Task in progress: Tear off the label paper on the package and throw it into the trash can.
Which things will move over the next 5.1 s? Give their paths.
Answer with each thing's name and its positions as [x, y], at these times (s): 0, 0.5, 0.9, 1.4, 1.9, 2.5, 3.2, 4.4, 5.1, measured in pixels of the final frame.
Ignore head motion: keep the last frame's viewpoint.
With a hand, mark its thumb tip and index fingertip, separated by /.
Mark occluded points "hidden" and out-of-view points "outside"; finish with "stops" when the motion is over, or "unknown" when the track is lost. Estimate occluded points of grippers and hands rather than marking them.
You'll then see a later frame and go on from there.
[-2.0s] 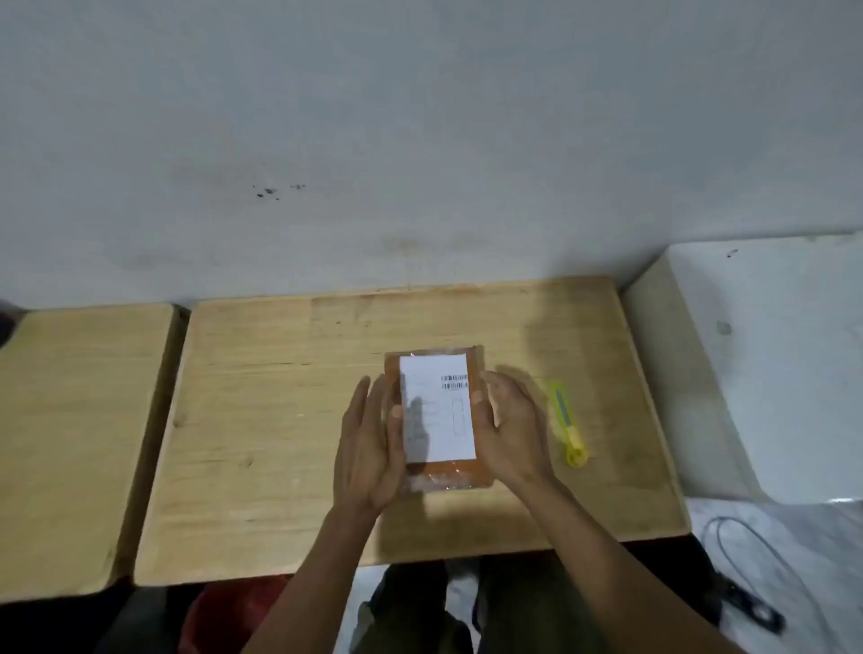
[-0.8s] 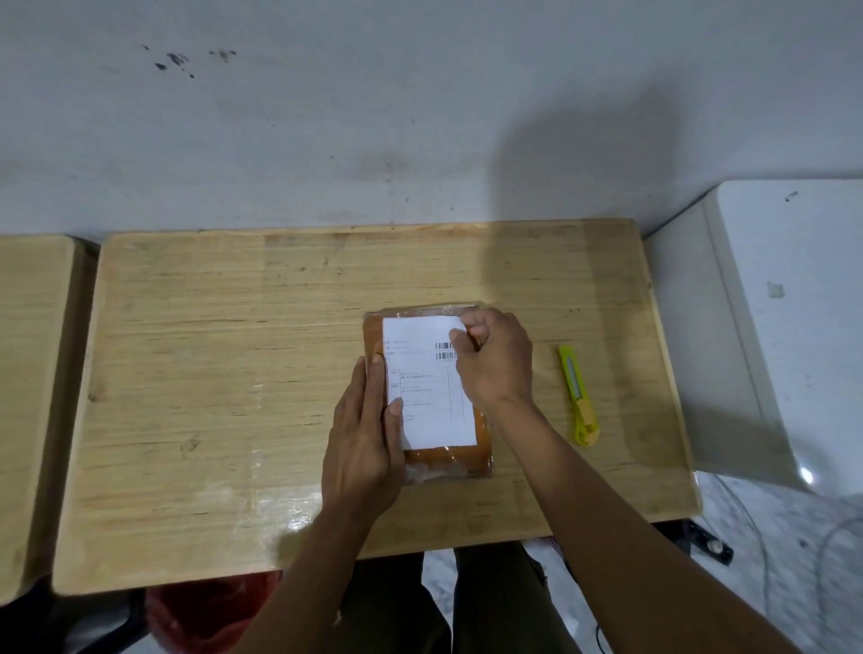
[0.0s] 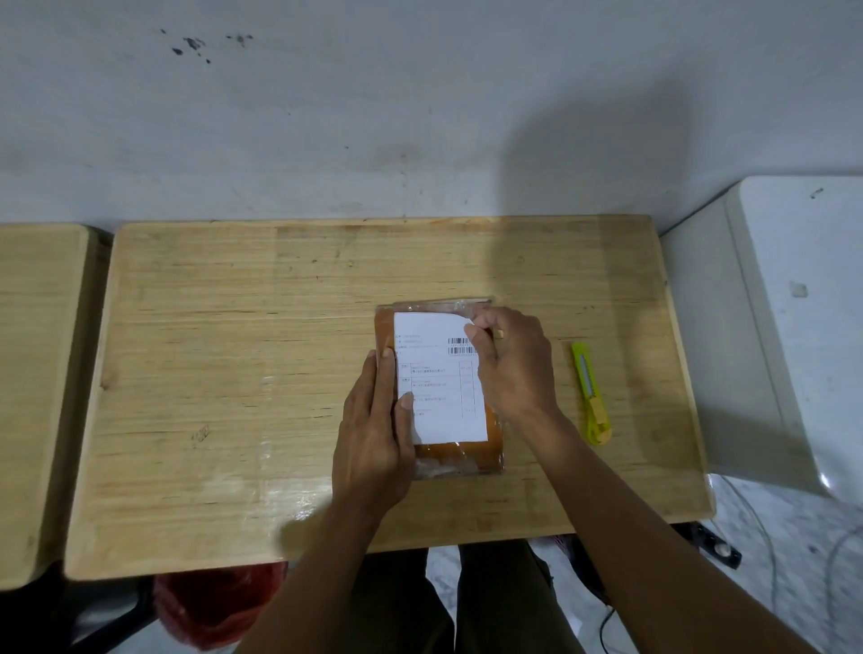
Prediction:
white paper shipping label: [440, 378] [440, 378] [442, 389] [447, 391] [452, 397] [458, 386] [509, 343] [497, 362] [506, 320]
left hand: [402, 399]/[383, 354] [402, 400]/[384, 355] [402, 398]/[384, 350] [399, 398]/[385, 352] [391, 400]/[383, 354] [398, 404]/[384, 355] [409, 401]/[389, 354] [436, 331]/[396, 294] [435, 306]/[455, 269]
right hand: [472, 325]/[474, 331] [463, 326]/[462, 321] [470, 337]/[472, 341] [482, 336]/[481, 326] [490, 338]/[485, 321] [510, 344]/[517, 358] [571, 318]/[566, 335] [546, 346]/[590, 330] [556, 324]/[551, 286]

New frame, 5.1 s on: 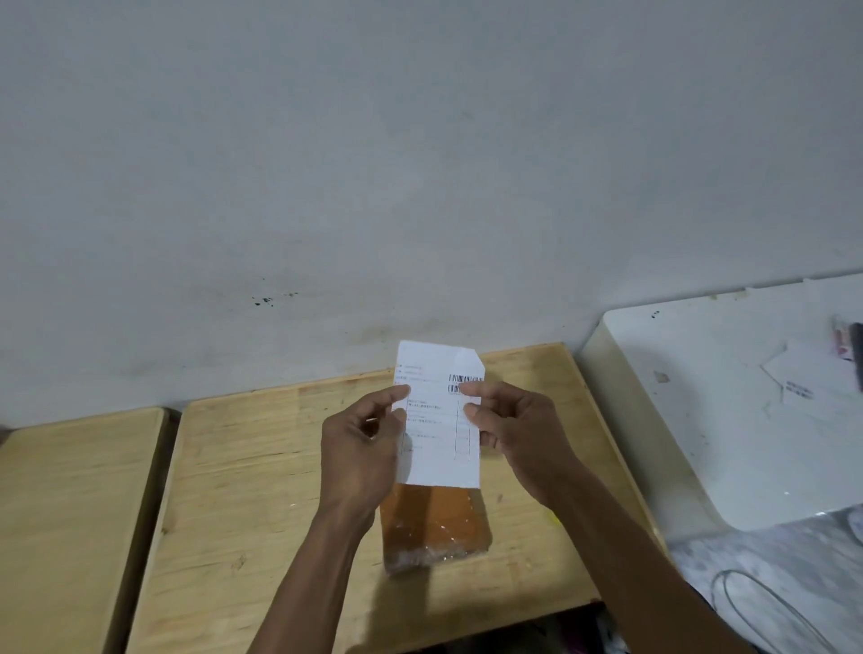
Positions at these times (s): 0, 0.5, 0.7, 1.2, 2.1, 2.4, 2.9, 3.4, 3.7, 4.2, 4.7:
white paper shipping label: [438, 414] [428, 434] [425, 431] [426, 418] [441, 387] [444, 387] [401, 353] [555, 389] [730, 483] outside outside
torn piece of white label: hidden hidden hidden hidden hidden hidden [572, 354] [707, 444] outside outside outside
left hand: [400, 412]/[406, 391] [401, 402]/[403, 408] [403, 396]/[405, 405] [404, 386]/[408, 400] [413, 357]/[418, 347] [422, 355]/[426, 360] [369, 333]/[374, 336] [535, 366]/[536, 369] [717, 453]/[715, 467] outside outside
right hand: [466, 413]/[459, 393] [454, 403]/[453, 399] [430, 403]/[433, 392] [445, 380]/[443, 390] [448, 350]/[443, 339] [452, 351]/[445, 363] [600, 314]/[590, 324] [747, 415]/[744, 418] outside outside outside

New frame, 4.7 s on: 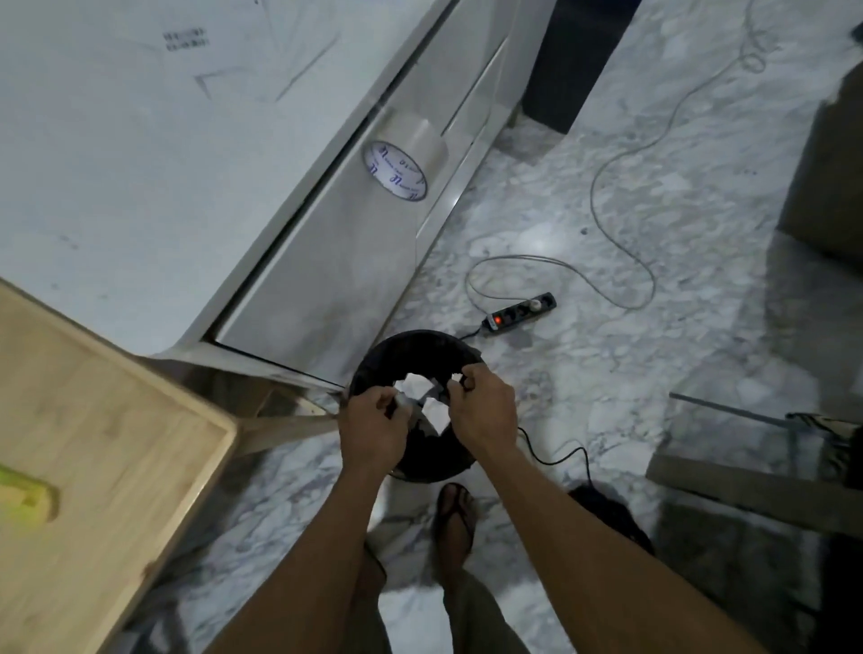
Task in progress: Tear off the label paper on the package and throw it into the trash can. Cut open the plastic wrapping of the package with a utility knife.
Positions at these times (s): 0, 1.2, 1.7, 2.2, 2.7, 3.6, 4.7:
yellow-green utility knife: [19, 494] [19, 494] [19, 494] outside outside outside outside
right hand: [453, 380]/[465, 371] outside outside outside outside outside outside

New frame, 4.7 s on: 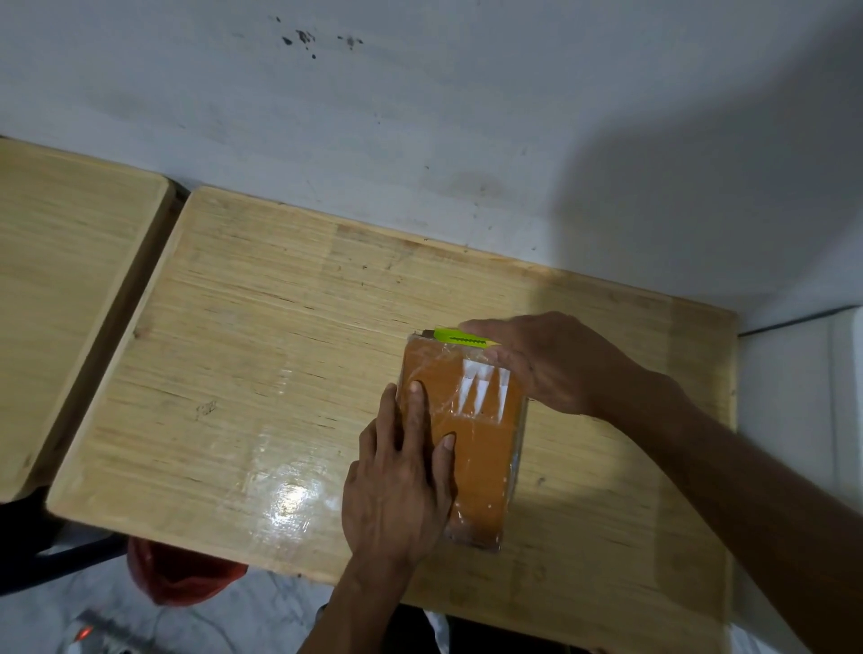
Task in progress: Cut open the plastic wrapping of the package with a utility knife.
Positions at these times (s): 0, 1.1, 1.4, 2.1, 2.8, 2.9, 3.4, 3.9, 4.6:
yellow-green utility knife: [472, 340] [503, 346] [519, 348] [542, 349] [575, 366] [574, 365] [531, 442] [518, 495] [563, 353]
left hand: [450, 440]/[413, 384] [452, 439]/[413, 384] [451, 439]/[414, 384] [448, 437]/[415, 383] [454, 438]/[418, 384] [456, 440]/[419, 383] [453, 441]/[421, 385] [458, 343]/[451, 326] [404, 474]/[377, 439]
right hand: [484, 351]/[457, 316] [518, 367]/[490, 317] [538, 365]/[510, 322] [580, 369]/[550, 333] [614, 401]/[591, 366] [613, 405]/[596, 367] [549, 491]/[541, 502] [516, 533]/[503, 525] [573, 405]/[565, 434]

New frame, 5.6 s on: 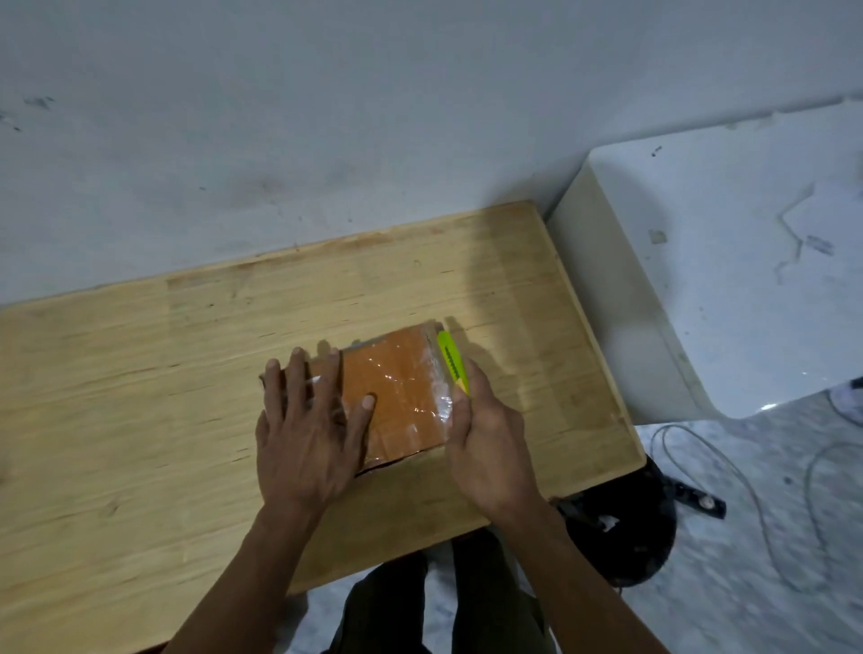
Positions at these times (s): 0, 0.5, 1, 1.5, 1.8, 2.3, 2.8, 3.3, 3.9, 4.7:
yellow-green utility knife: [454, 365] [447, 359] [443, 359] [440, 363] [440, 368] [454, 405] [481, 478] [524, 451] [530, 388] [502, 347]
left hand: [367, 398]/[329, 349] [368, 402]/[330, 350] [368, 399]/[331, 352] [369, 400]/[330, 351] [369, 398]/[330, 352] [367, 398]/[328, 351] [370, 393]/[326, 346] [370, 401]/[329, 352] [363, 399]/[329, 348] [330, 410]/[284, 366]
right hand: [458, 387]/[460, 348] [451, 384]/[452, 343] [449, 382]/[451, 344] [438, 393]/[451, 347] [447, 398]/[456, 352] [461, 432]/[466, 392] [478, 505]/[480, 463] [514, 447]/[519, 495] [525, 412]/[510, 397] [474, 370]/[476, 356]

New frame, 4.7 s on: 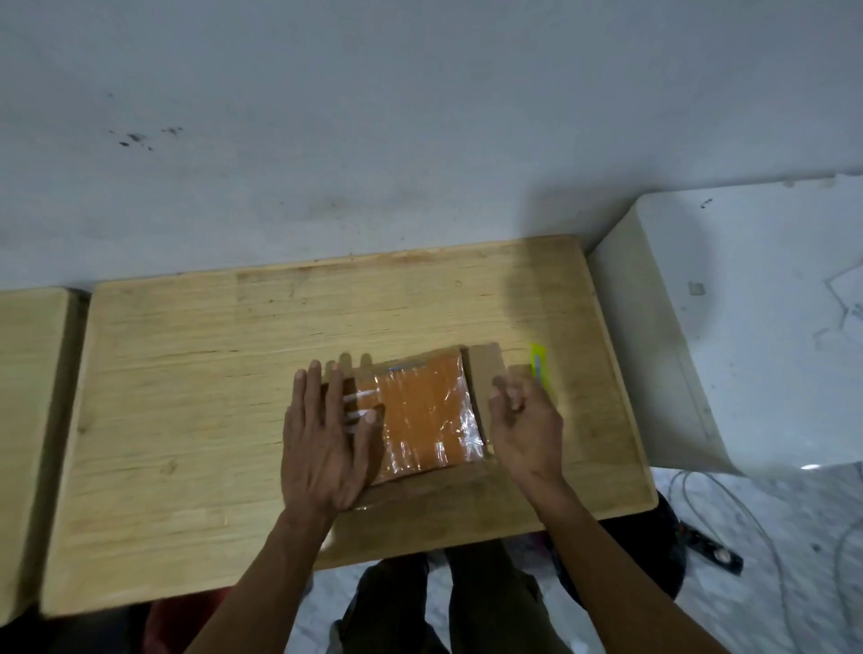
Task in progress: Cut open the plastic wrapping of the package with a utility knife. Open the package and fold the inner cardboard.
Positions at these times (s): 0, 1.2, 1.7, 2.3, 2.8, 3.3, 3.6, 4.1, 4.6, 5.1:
brown plastic-wrapped cardboard package: [398, 421] [397, 442] [390, 426] [396, 404] [385, 393] [389, 406] [390, 406] [392, 417] [391, 414] [388, 402]
left hand: [365, 412]/[329, 368] [325, 397]/[327, 378] [304, 346]/[291, 332] [365, 379]/[347, 336] [364, 378]/[346, 332] [379, 476]/[355, 431] [375, 482]/[354, 437] [357, 523]/[345, 479] [354, 522]/[344, 485] [339, 462]/[282, 449]
right hand: [499, 394]/[503, 381] [462, 381]/[464, 371] [463, 324]/[448, 315] [412, 351]/[419, 312] [400, 364]/[413, 321] [422, 471]/[429, 425] [421, 469]/[430, 422] [457, 508]/[463, 451] [452, 500]/[461, 455] [446, 441]/[474, 410]

